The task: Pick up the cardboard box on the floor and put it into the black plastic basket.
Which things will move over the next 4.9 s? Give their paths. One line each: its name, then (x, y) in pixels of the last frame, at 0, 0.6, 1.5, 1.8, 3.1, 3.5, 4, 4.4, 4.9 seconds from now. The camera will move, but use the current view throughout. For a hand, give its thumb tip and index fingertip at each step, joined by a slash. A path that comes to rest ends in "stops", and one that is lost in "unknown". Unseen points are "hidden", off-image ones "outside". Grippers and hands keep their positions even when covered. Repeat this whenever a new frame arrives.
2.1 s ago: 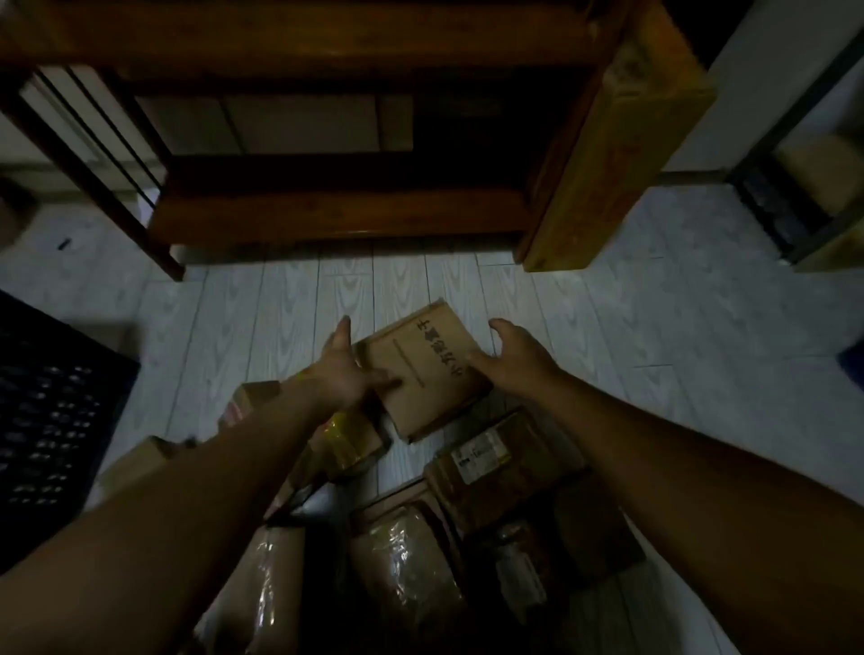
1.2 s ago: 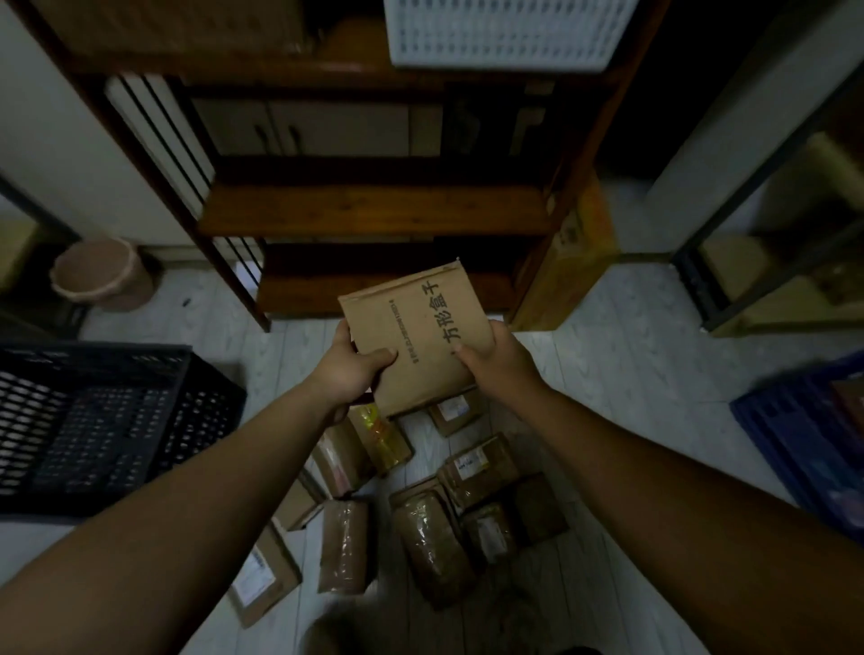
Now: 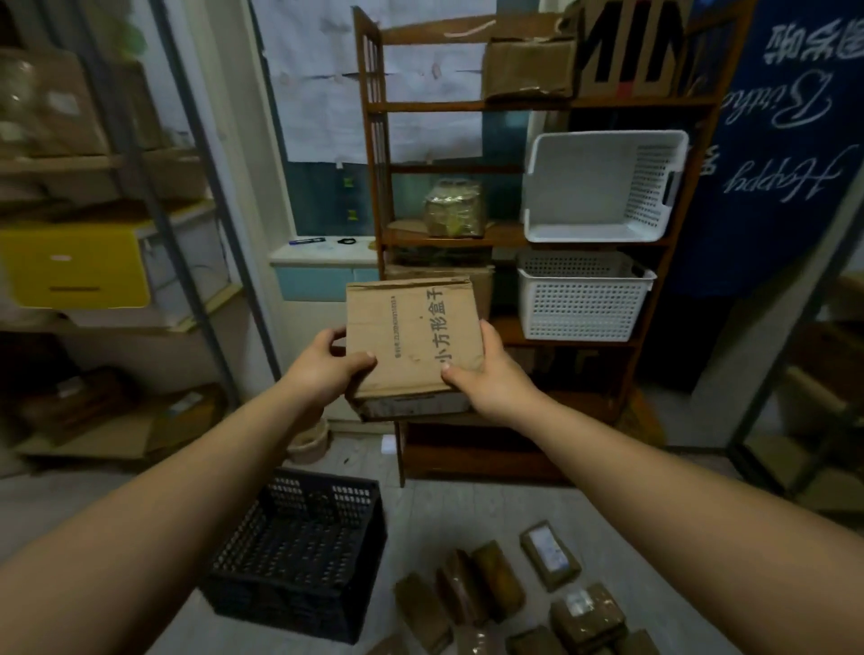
square cardboard box with printed Chinese characters: (413, 344) (262, 374) (254, 396) (274, 464) (289, 532) (285, 529) (279, 524) stops
left hand: (373, 355)/(351, 330) (190, 382)/(194, 349) (207, 389)/(213, 365) (239, 465)/(245, 442) (262, 543)/(270, 521) (259, 541)/(267, 520) (256, 533)/(260, 518) (249, 520)/(254, 499) (188, 430)/(196, 415)
right hand: (442, 364)/(463, 317) (241, 387)/(289, 340) (232, 390)/(264, 368) (257, 464)/(284, 440) (275, 550)/(298, 522) (279, 543)/(296, 518) (277, 537)/(292, 513) (259, 518)/(287, 499) (230, 422)/(261, 414)

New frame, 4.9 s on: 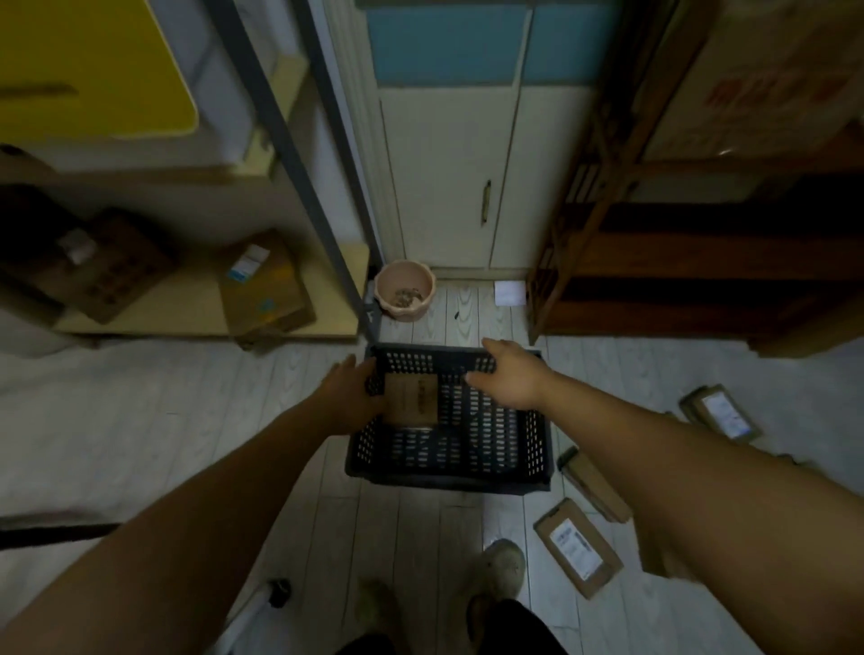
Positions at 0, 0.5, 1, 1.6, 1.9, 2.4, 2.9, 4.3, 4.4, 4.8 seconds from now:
taped cardboard box with white barcode label: (767, 482) (767, 482) (767, 482) (767, 482) (767, 482) (767, 482) (758, 484) outside outside outside
left hand: (393, 391)/(380, 352) (699, 546)/(653, 386) unknown
right hand: (460, 372)/(482, 340) (841, 602)/outside unknown

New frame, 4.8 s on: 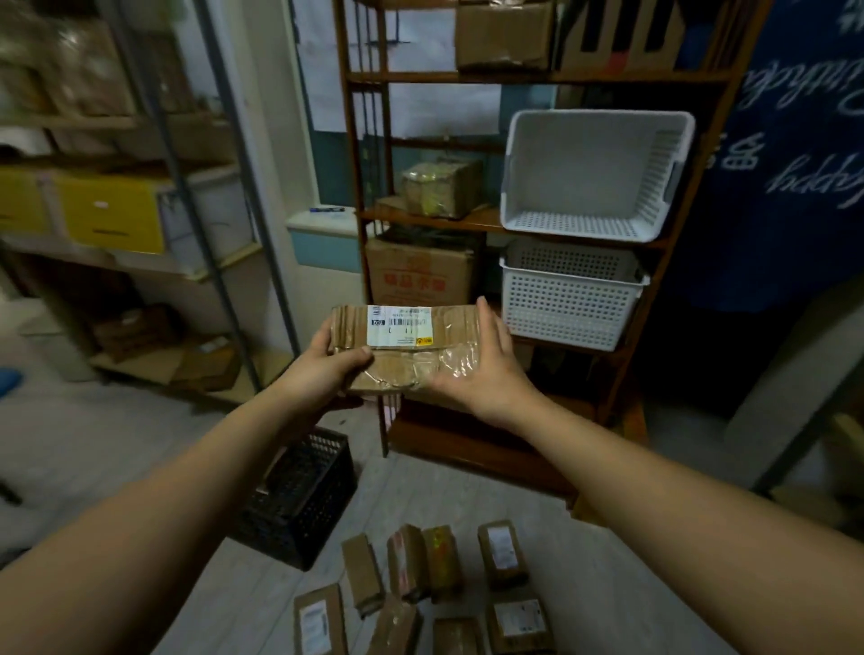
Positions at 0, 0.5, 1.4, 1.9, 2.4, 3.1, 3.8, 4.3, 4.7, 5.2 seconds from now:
taped cardboard box with white barcode label: (405, 347) (162, 343) (176, 329) (188, 350) (228, 431) (233, 484) (236, 491) stops
left hand: (371, 354)/(355, 317) (115, 343)/(119, 320) (148, 326)/(153, 303) (167, 339)/(186, 324) (212, 432)/(230, 401) (212, 488)/(240, 464) (220, 488)/(236, 482) (189, 435)/(214, 414) (138, 366)/(163, 342) (90, 344)/(132, 307)
right hand: (422, 378)/(477, 294) (156, 392)/(204, 309) (169, 350)/(197, 305) (163, 367)/(203, 335) (222, 445)/(242, 414) (232, 499)/(244, 468) (236, 507)/(249, 483) (212, 438)/(245, 423) (174, 376)/(221, 363) (123, 392)/(181, 361)

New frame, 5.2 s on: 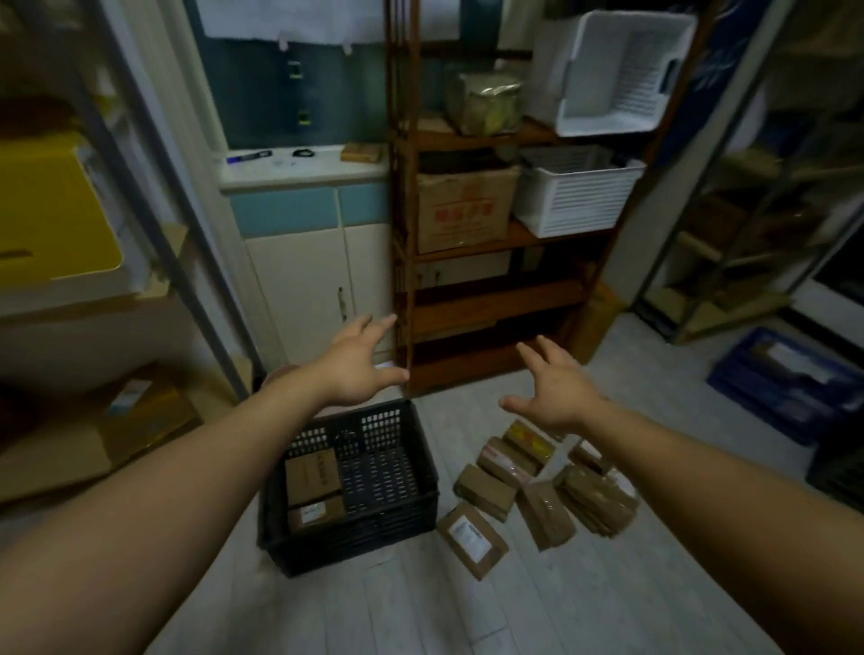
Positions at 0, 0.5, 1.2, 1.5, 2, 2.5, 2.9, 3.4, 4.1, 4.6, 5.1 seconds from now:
long cardboard box wrapped in shiny clear tape: (597, 496) (597, 496) (597, 496) (597, 496) (597, 496) (594, 499) (599, 500) (654, 408) (743, 269) (681, 265) (466, 332)
left hand: (409, 368)/(391, 310) (776, 381)/(739, 317) (739, 358)/(699, 333) (713, 374)/(659, 364) (673, 457)/(633, 452) (602, 486)/(577, 492) (614, 495)/(593, 486) (681, 401)/(653, 383) (797, 287)/(754, 267) (705, 278)/(657, 272) (449, 347)/(395, 324)
right hand: (496, 394)/(519, 335) outside (816, 390)/(815, 357) (761, 383)/(753, 359) (706, 440)/(676, 417) (610, 489)/(599, 468) (615, 485)/(603, 469) (685, 390)/(668, 371) (792, 253)/(772, 230) (726, 228)/(696, 211) (514, 303)/(499, 286)

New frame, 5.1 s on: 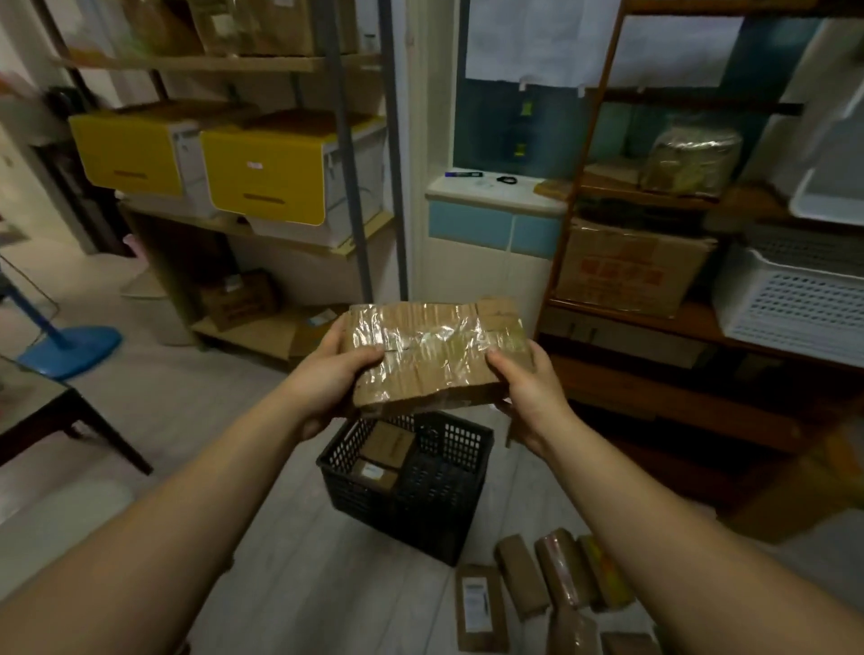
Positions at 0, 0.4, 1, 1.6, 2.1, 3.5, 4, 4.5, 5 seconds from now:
long cardboard box wrapped in shiny clear tape: (436, 355) (390, 299) (410, 311) (428, 425) (435, 446) (437, 462) stops
left hand: (381, 349)/(363, 313) (363, 298)/(342, 269) (393, 318)/(398, 294) (412, 442)/(415, 404) (424, 459)/(423, 426) (393, 388)/(396, 372) (360, 358)/(362, 326) (435, 391)/(449, 332) outside/(810, 588)
right hand: (484, 348)/(511, 335) (425, 307)/(451, 293) (417, 326)/(459, 314) (436, 436)/(462, 425) (442, 455)/(469, 444) (428, 388)/(448, 392) (420, 373)/(452, 356) (497, 446)/(548, 402) outside

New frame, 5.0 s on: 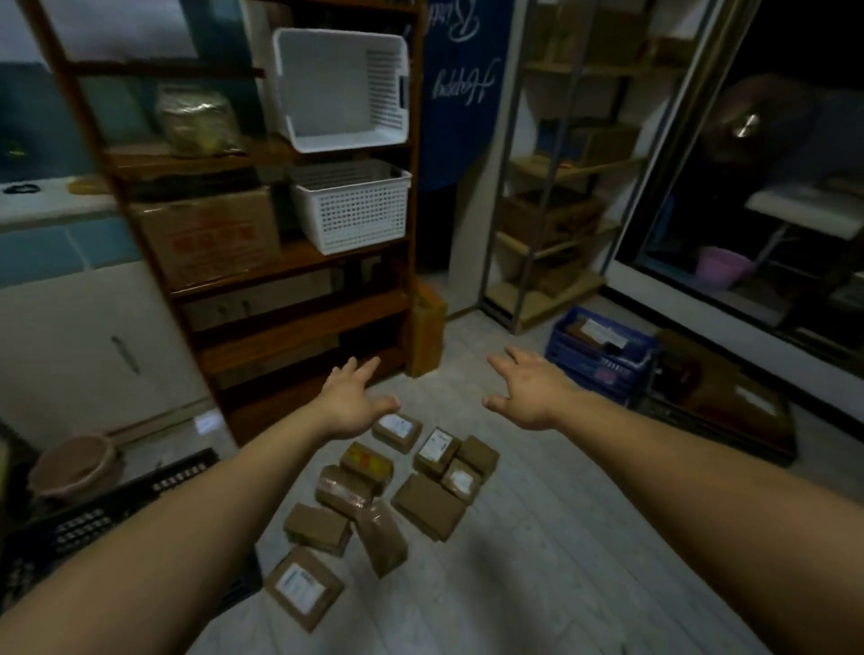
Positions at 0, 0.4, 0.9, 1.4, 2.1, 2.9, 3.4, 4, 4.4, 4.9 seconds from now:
flat plain cardboard box: (429, 505) (429, 505) (429, 505) (429, 505) (430, 506) (421, 449) (412, 338) (288, 365) (93, 425) outside
left hand: (401, 396)/(377, 353) (433, 370)/(410, 349) (426, 368)/(393, 381) (435, 454)/(404, 462) (432, 507)/(414, 511) (416, 458)/(395, 445) (402, 347)/(374, 322) (270, 395)/(218, 360) outside outside
right hand: (479, 394)/(488, 347) (494, 374)/(499, 345) (471, 363)/(468, 347) (456, 437)/(445, 416) (436, 500)/(429, 483) (438, 446)/(425, 422) (433, 337)/(426, 299) (306, 321)/(311, 269) (155, 367)/(183, 336) (11, 373)/(52, 327)

